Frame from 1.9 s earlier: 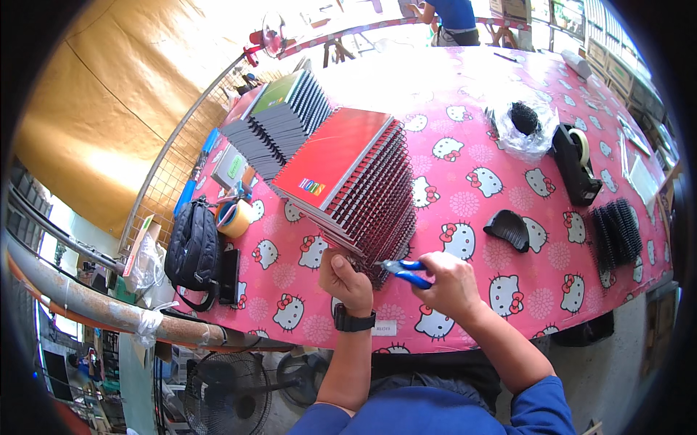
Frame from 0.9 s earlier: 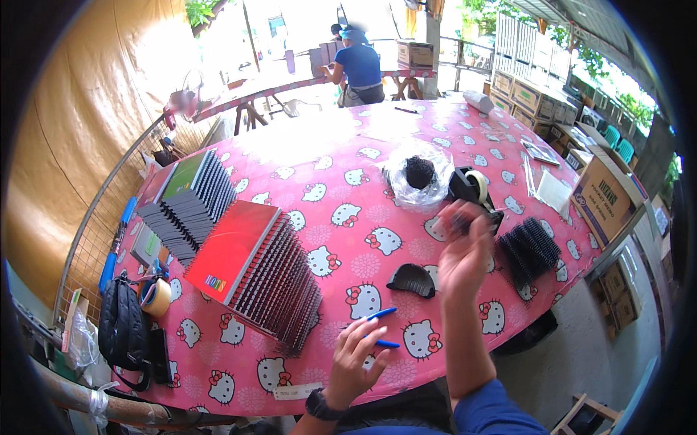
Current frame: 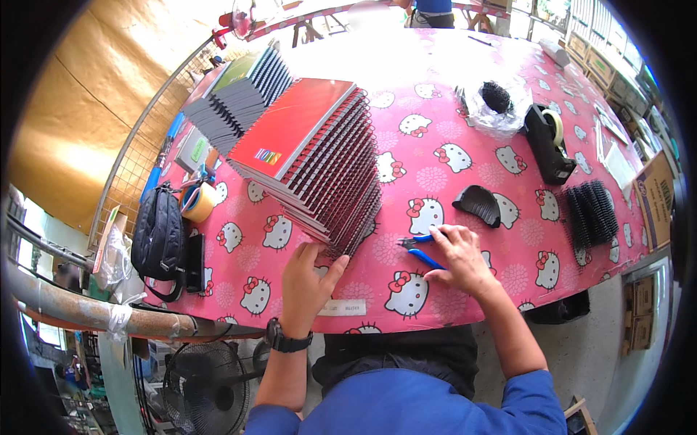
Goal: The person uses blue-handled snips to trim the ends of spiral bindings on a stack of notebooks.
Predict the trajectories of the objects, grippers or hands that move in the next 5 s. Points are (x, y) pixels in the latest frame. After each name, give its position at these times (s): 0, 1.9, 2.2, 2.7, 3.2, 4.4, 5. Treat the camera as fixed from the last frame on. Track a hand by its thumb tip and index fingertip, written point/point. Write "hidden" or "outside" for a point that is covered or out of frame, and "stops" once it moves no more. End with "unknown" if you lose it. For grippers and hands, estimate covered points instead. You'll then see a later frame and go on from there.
blue-handled snips: (420, 247) (370, 249) (364, 255) (369, 256) (372, 254) (371, 259) (381, 251)
left hand: (344, 260)/(329, 249) (335, 259)/(328, 260) (334, 257)/(327, 257) (338, 262)/(333, 256) (337, 261)/(330, 260) (337, 263)/(328, 259) (329, 266)/(323, 261)
right hand: (428, 275)/(433, 231) (381, 258)/(382, 236) (381, 270)/(377, 246) (379, 267)/(379, 241) (384, 262)/(383, 245) (383, 269)/(384, 247) (389, 260)/(394, 242)

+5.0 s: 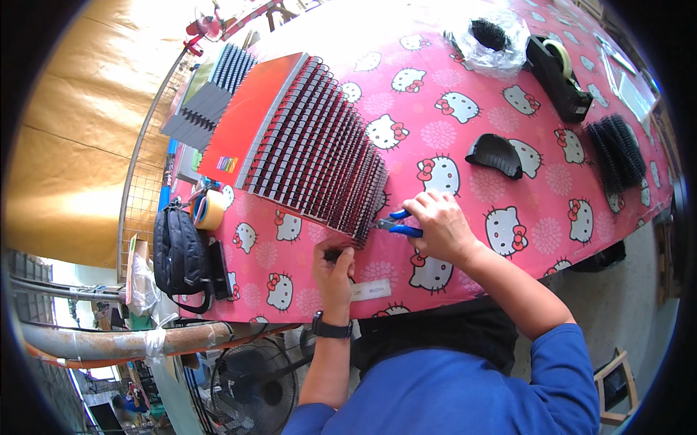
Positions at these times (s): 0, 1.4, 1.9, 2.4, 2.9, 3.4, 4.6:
blue-handled snips: (397, 223) (517, 183) (398, 234) (381, 231) stops
left hand: (345, 249)/(339, 244) (491, 84)/(481, 50) (346, 255)/(330, 246) (355, 243)/(344, 241) (349, 243)/(343, 242) (353, 241)/(346, 240) (359, 244)/(350, 242)
right hand: (408, 231)/(410, 211) (509, 181)/(516, 171) (416, 243)/(415, 222) (394, 240)/(394, 217) (395, 240)/(399, 226) (399, 236)/(400, 225) (403, 229)/(399, 216)

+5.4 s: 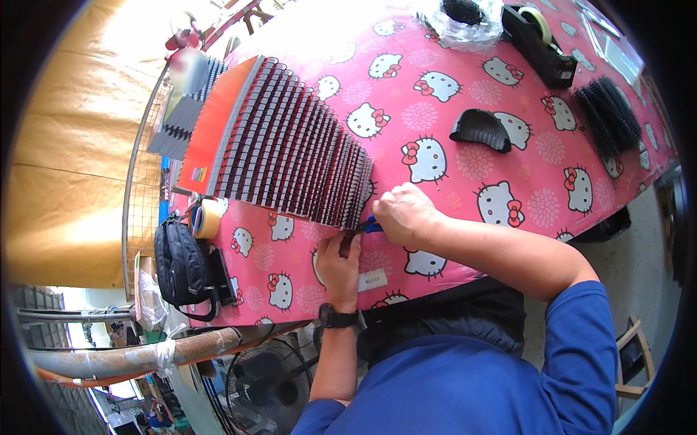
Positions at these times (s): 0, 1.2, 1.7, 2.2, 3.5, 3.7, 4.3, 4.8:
blue-handled snips: (370, 225) (432, 187) (432, 187) (426, 194) (289, 204) (286, 212) (301, 225) (294, 211)
stack of red spiral notebooks: (279, 146) (301, 148) (299, 141) (276, 137) stops
left hand: (355, 238)/(347, 233) (371, 228)/(302, 210) (347, 225)/(309, 194) (194, 168)/(152, 138) (275, 150)/(230, 68) (274, 152)/(227, 70) (271, 153)/(224, 68) (267, 151)/(222, 68)
right hand: (390, 224)/(389, 216) (545, 15)/(526, 5) (448, 224)/(435, 176) (444, 207)/(430, 186) (306, 229)/(273, 185) (299, 233)/(274, 202) (304, 225)/(286, 218) (316, 231)/(285, 195)

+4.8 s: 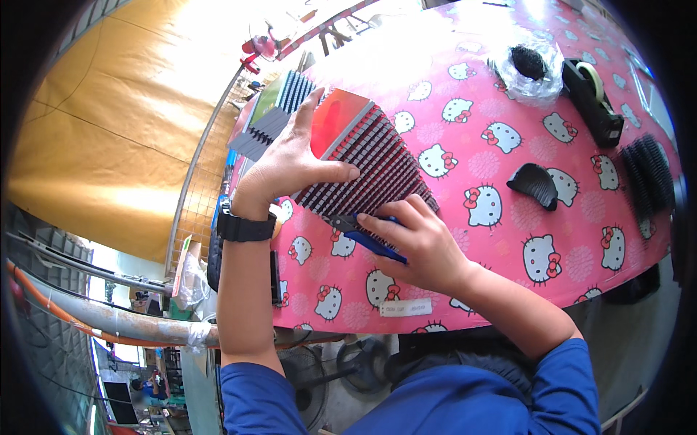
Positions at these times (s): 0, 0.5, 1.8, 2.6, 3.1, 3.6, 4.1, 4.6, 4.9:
blue-handled snips: (365, 232) (367, 233) (374, 238) (383, 245) (387, 247) (388, 247) (392, 246) (390, 249) (397, 256)
right hand: (383, 253)/(363, 217) (385, 258)/(369, 220) (392, 261)/(377, 227) (392, 265)/(380, 244) (396, 266)/(384, 244) (400, 266)/(391, 240) (410, 263)/(393, 233) (408, 268)/(393, 236) (400, 264)/(390, 253)

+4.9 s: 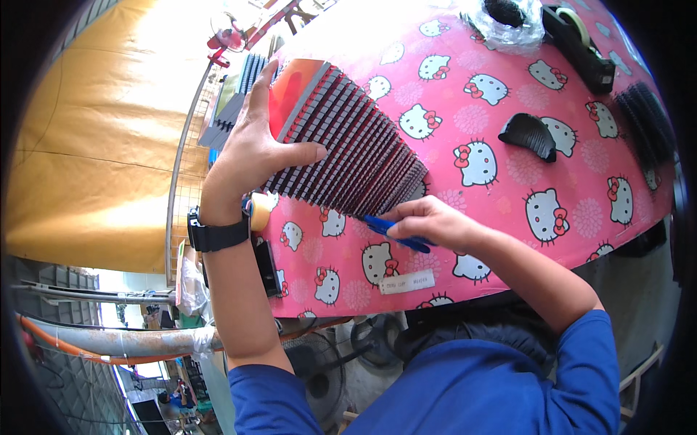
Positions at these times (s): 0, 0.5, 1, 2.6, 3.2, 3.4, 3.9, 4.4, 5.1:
blue-handled snips: (390, 229) (392, 233) (397, 230) (398, 229) (401, 227) (401, 228) stops
right hand: (393, 239)/(381, 227) (395, 241)/(386, 233) (400, 237)/(389, 224) (408, 247)/(392, 218) (413, 244)/(396, 216) (416, 244)/(398, 218) (417, 244)/(401, 215) (418, 250)/(404, 223) (419, 247)/(405, 219)

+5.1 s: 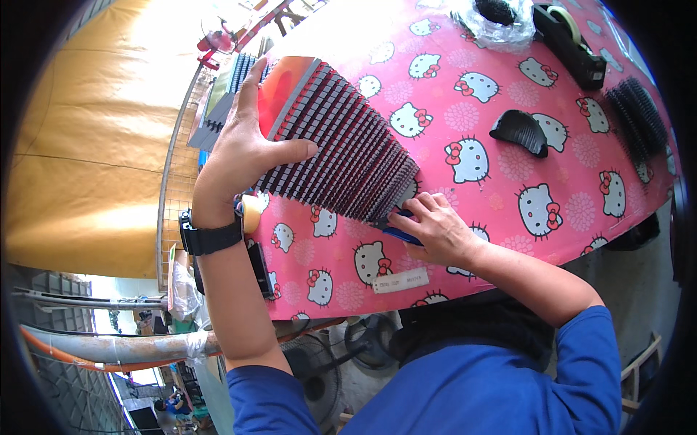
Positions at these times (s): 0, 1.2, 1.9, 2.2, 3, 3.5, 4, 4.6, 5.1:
blue-handled snips: (397, 228) (400, 229) (402, 233) (400, 232) (403, 233) (403, 226) (401, 235) (412, 231) (470, 207)
stack of red spiral notebooks: (326, 139) (326, 139) (326, 139) (326, 139) (326, 139) (326, 139) (326, 139) (326, 139) (325, 155)
left hand: (312, 149)/(261, 63) (311, 151)/(261, 65) (310, 151)/(261, 63) (311, 150)/(259, 65) (307, 150)/(258, 67) (309, 147)/(261, 64) (309, 145)/(267, 55) (237, 81)/(226, 54) (347, 213)/(341, 196)
right hand: (411, 244)/(397, 218) (412, 243)/(398, 215) (414, 250)/(403, 221) (412, 247)/(399, 217) (418, 246)/(402, 219) (409, 237)/(410, 221) (411, 252)/(404, 225) (423, 250)/(418, 223) (413, 206)/(416, 188)

